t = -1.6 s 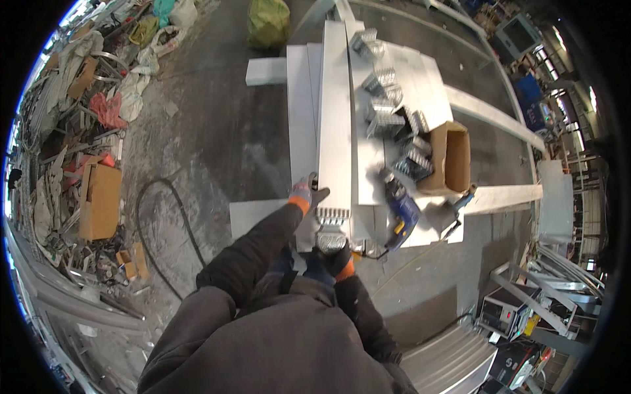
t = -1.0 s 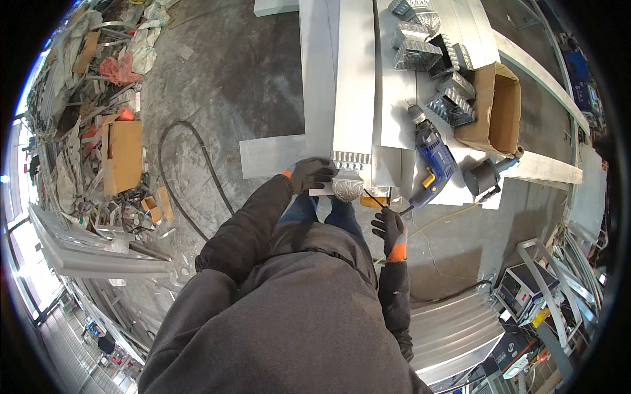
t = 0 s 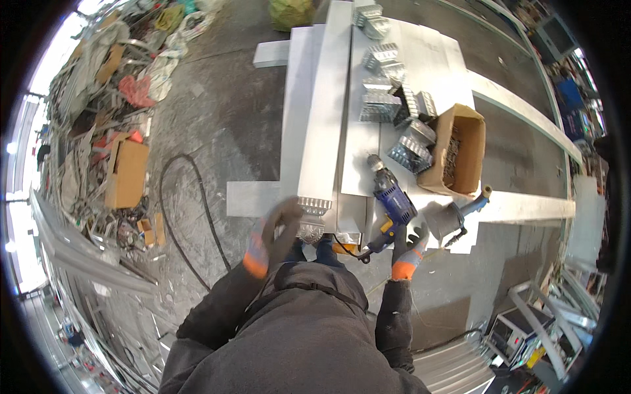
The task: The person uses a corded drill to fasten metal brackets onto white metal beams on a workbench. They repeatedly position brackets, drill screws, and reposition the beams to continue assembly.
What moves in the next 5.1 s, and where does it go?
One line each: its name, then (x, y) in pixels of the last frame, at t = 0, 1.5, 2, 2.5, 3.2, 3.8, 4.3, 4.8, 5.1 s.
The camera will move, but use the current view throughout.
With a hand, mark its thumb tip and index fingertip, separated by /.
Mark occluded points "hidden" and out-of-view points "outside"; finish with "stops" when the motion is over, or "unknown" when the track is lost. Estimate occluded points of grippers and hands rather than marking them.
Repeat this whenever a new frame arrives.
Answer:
blue corded drill: (393, 204) (351, 234) (341, 237) (337, 233) (307, 208) (304, 209) (306, 211) (306, 210) (301, 206)
left hand: (298, 233)/(293, 212) (316, 223)/(321, 184) (322, 220)/(323, 186) (322, 220)/(324, 187) (323, 234)/(337, 201) (323, 238)/(336, 212) (321, 242)/(338, 214) (317, 239)/(328, 210) (314, 231)/(324, 201)
right hand: (400, 228)/(418, 223) (354, 260)/(374, 249) (343, 264)/(363, 256) (340, 260)/(362, 252) (341, 256)/(347, 217) (338, 254)/(337, 235) (344, 257)/(338, 235) (352, 261)/(343, 241) (347, 253)/(338, 233)

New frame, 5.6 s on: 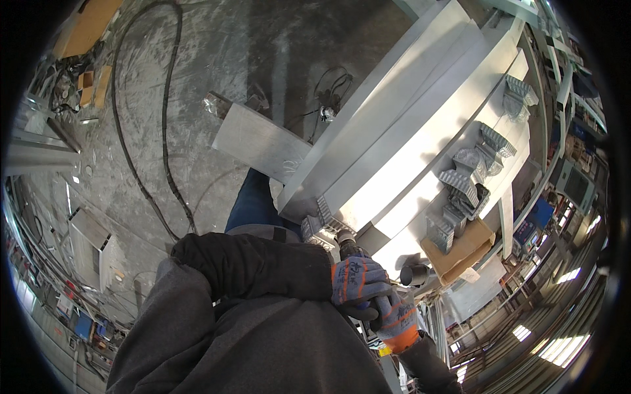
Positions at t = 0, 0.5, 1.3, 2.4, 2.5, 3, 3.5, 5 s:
blue corded drill: (354, 253) (355, 250) (382, 286) (406, 246) stops
left hand: (375, 316)/(391, 291) (376, 310)/(391, 284) (331, 214)/(357, 195) (317, 200)/(342, 171) (318, 196)/(346, 173) (328, 204)/(352, 181) (329, 208)/(361, 193) (334, 204)/(360, 188)
right hand: (372, 313)/(372, 295) (376, 306)/(375, 287) (378, 311)/(406, 290) (452, 217)/(452, 212) (450, 208)/(449, 204) (436, 269)/(443, 262) (351, 221)/(352, 215) (345, 218)/(349, 217)

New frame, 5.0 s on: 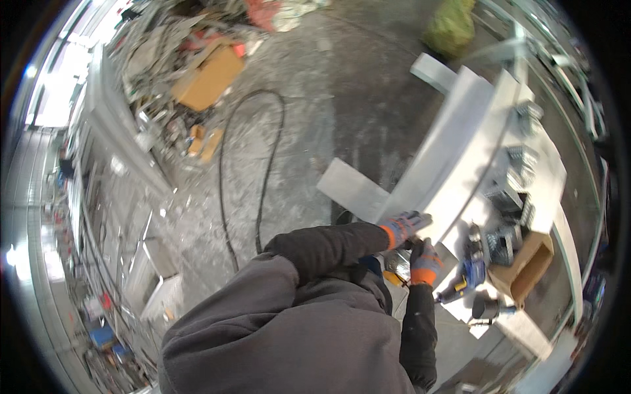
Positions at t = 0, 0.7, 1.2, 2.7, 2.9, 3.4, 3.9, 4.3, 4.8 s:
blue and black rivet gun: (491, 308) (491, 308) (491, 308) (489, 309) (483, 307) (470, 334) (426, 305) (427, 298) (430, 292)
left hand: (408, 237)/(428, 220) (401, 237)/(430, 219) (401, 240)/(430, 221) (404, 241)/(411, 240) (403, 241)/(410, 241) (413, 245)/(415, 243) (415, 246)/(418, 243) (415, 247)/(420, 244) (414, 252)/(427, 240)
right hand: (417, 244)/(421, 245) (418, 254)/(420, 248) (415, 252)/(420, 252) (489, 310)/(495, 314) (503, 301)/(505, 309) (485, 321)/(492, 319) (420, 287)/(428, 279) (424, 278)/(433, 265) (421, 279)/(428, 270)

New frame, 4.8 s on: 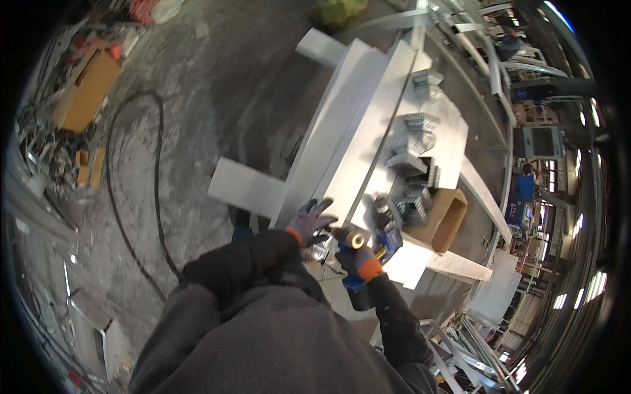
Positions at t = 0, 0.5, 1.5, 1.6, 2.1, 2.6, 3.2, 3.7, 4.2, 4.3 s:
blue and black rivet gun: (353, 268) (341, 250) (393, 300) (406, 301) (409, 266) (414, 274) stops
plain white metal beam: (369, 128) (369, 128) (369, 128) (369, 128) (357, 130) (367, 125) (350, 103) (343, 103) (343, 97) (340, 94)
embossed silver post cap: (317, 248) (317, 248) (317, 248) (317, 248) (302, 234) (312, 236) (272, 202) (269, 203) (264, 217) (260, 219)
left hand: (324, 234)/(333, 219) (321, 229)/(332, 218) (312, 231)/(325, 215) (313, 231)/(326, 214) (300, 239)/(287, 221) (303, 233)/(306, 230) (253, 185)/(277, 199) (253, 202)/(257, 210) (285, 146)/(286, 146) (291, 144)/(289, 148)
right hand: (339, 258)/(344, 247) (329, 248)/(332, 243) (384, 275)/(384, 271) (402, 277)/(404, 277) (413, 251)/(413, 250) (424, 270)/(426, 270) (288, 230)/(304, 219) (274, 214)/(264, 203) (248, 222)/(258, 220) (250, 225)/(256, 224)

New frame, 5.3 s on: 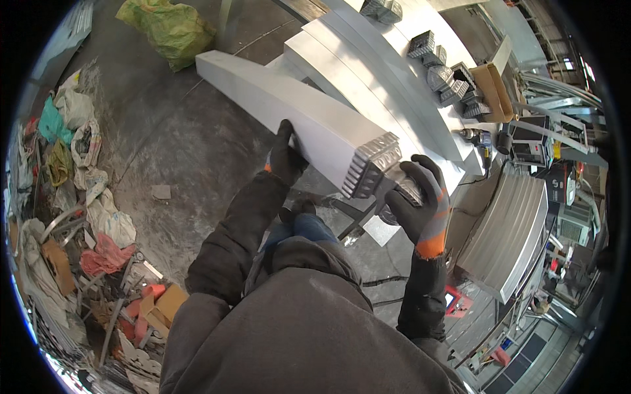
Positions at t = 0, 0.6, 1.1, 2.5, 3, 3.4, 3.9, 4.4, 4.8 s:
plain white metal beam: (291, 110) (231, 49) (230, 10) outside stops
embossed silver post cap: (385, 172) (285, 34) outside outside stops
white metal beam with handwriting: outside outside outside outside outside outside outside outside (220, 33)
left hand: (286, 123)/(303, 122) (239, 80)/(258, 84) (238, 37)/(257, 40) outside outside outside outside outside (204, 23)/(220, 34)
right hand: (397, 197)/(407, 168) (296, 62)/(306, 45) outside outside outside unknown

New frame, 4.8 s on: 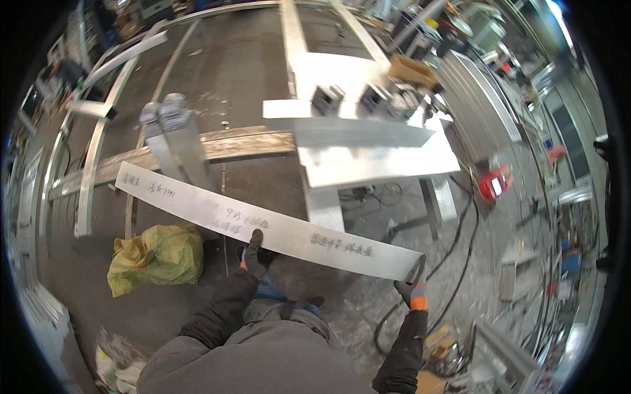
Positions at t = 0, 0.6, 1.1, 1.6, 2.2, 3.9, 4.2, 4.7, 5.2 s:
white metal beam with handwriting: (261, 227) (386, 245) (417, 188) (401, 149) (405, 150) (418, 140) stops
embossed silver post cap: (404, 104) (404, 104) (404, 104) (404, 104) (404, 104) (465, 146) (464, 141) (464, 149) (457, 156)
left hand: (256, 233)/(270, 228) (389, 249)/(391, 249) (408, 188)/(405, 191) (438, 194)/(438, 193) (454, 177)/(439, 180) (459, 155)/(448, 155) (455, 153)/(449, 149) (438, 149)/(432, 163) (438, 150)/(431, 163)
right hand: (395, 284)/(421, 263) (454, 324)/(473, 316) (479, 223)/(487, 218) (456, 167)/(451, 156) (457, 167)/(452, 163) (458, 139)/(453, 141) (466, 142)/(451, 139) (461, 152)/(451, 152) (453, 162)/(443, 166)

